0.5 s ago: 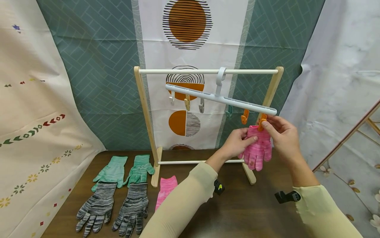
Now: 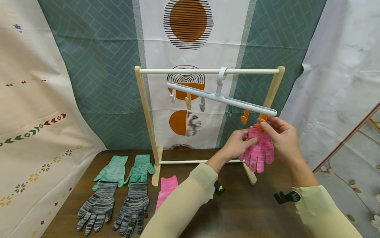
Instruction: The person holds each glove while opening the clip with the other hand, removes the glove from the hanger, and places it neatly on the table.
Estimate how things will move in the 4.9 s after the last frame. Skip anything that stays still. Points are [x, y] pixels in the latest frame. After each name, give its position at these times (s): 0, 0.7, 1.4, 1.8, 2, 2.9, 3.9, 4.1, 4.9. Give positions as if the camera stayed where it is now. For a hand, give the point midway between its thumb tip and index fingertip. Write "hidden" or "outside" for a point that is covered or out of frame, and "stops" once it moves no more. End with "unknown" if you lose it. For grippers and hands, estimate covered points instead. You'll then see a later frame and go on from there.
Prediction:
pink knit glove: [258, 149] [257, 147] [255, 148] [255, 149] [253, 150] [239, 154] [224, 163] [221, 166] [211, 174]
left hand: [257, 138] [254, 138] [253, 139] [252, 140] [250, 141] [236, 145] [222, 153] [219, 155] [208, 162]

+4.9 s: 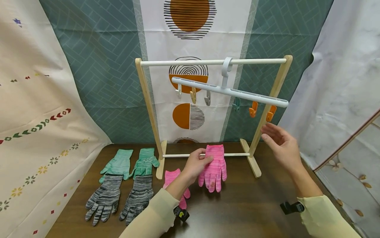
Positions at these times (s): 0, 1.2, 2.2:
pink knit glove: [214, 167] [206, 185] [206, 188]
left hand: [211, 156] [202, 171] [198, 175]
right hand: [264, 130] [252, 154] [249, 159]

